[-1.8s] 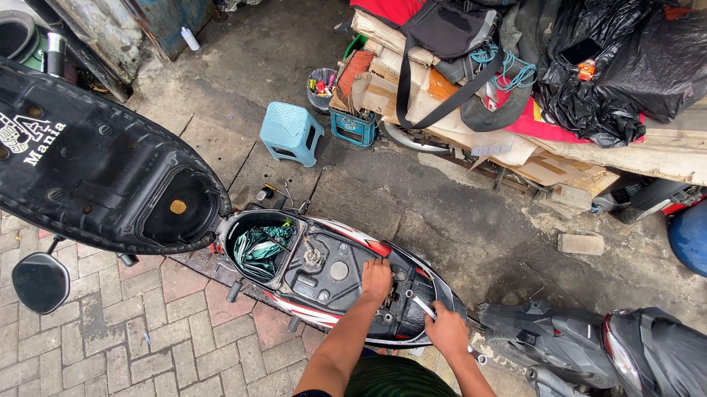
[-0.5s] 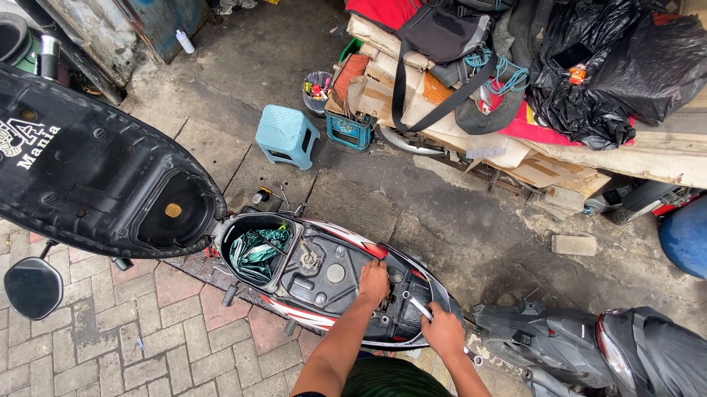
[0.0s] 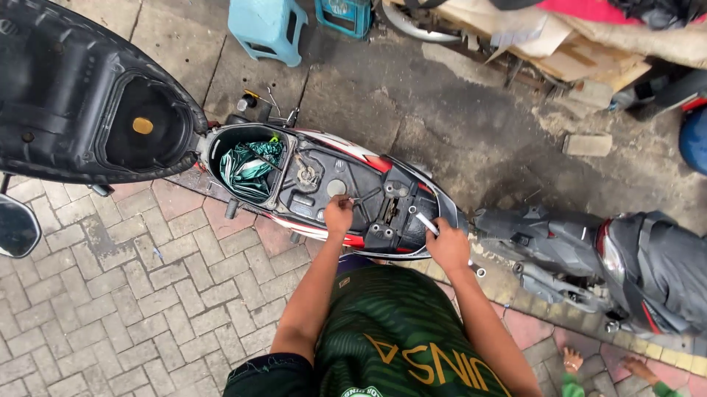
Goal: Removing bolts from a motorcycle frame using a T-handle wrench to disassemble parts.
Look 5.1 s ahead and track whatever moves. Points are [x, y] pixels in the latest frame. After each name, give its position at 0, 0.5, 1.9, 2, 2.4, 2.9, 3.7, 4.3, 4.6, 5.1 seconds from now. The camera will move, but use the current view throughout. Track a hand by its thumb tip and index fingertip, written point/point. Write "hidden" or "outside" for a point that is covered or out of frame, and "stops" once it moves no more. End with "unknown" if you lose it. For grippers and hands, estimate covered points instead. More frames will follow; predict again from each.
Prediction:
silver double-ended ring wrench: [443, 237] [442, 237] [441, 238] [440, 238] [402, 226] [368, 219] [359, 206] [358, 193] stops
left hand: [352, 200]/[349, 199] [335, 212]/[331, 212] [305, 184]/[303, 178] [303, 195]/[301, 186] [282, 218]/[284, 209] [323, 223]/[325, 221] [296, 222]/[301, 216] [324, 218]/[317, 194] [327, 198]/[321, 177] [323, 199]/[323, 177]
right hand: [430, 232]/[434, 227] [428, 231]/[434, 229] [426, 230]/[433, 229] [426, 230]/[434, 230] [401, 226]/[399, 224] [374, 214]/[372, 209] [374, 199]/[371, 197] [374, 191]/[371, 189] stops

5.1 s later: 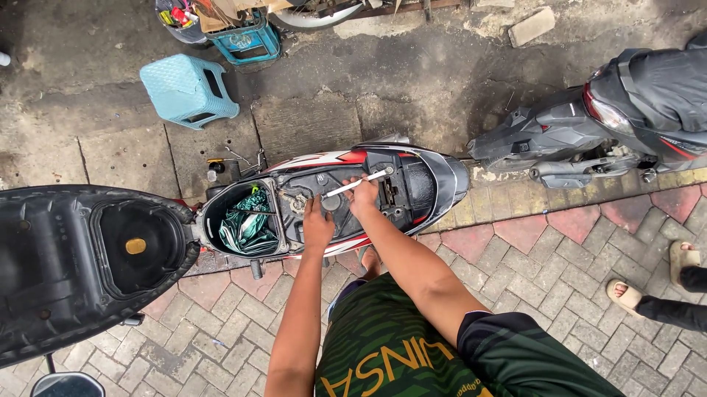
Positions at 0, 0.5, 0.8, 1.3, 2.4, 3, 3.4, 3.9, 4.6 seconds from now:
silver double-ended ring wrench: [353, 184] [353, 185] [371, 198] [401, 196] [412, 194] [424, 158] [433, 156] [432, 152] [442, 151]
left hand: [326, 213]/[317, 193] [325, 211]/[318, 194] [346, 231]/[345, 229] [355, 227]/[357, 222] [377, 184]/[379, 179] [389, 174]/[388, 167] [388, 171]/[386, 166] stops
right hand: [367, 177]/[363, 175] [367, 177]/[363, 174] [376, 188]/[368, 189] [401, 188]/[400, 186] [404, 188]/[408, 188] [409, 160]/[411, 157] [427, 163]/[427, 146] [427, 163]/[429, 145] [429, 164]/[444, 152]

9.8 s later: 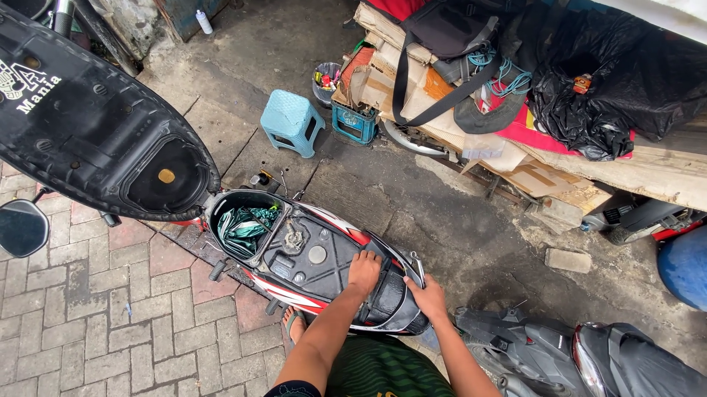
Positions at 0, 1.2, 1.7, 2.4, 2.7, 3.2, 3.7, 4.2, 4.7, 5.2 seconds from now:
silver double-ended ring wrench: [422, 276] [422, 269] [387, 225] [400, 259] [401, 158] [355, 139] [378, 193] [411, 288] [418, 282] [421, 284]
right hand: [402, 278]/[413, 283] [407, 271]/[416, 274] [388, 232]/[394, 231] [398, 264]/[402, 268] [393, 168]/[393, 176] [350, 144]/[345, 139] [375, 195]/[378, 202] [398, 282]/[397, 279] [408, 276]/[406, 263] [410, 277]/[409, 268]

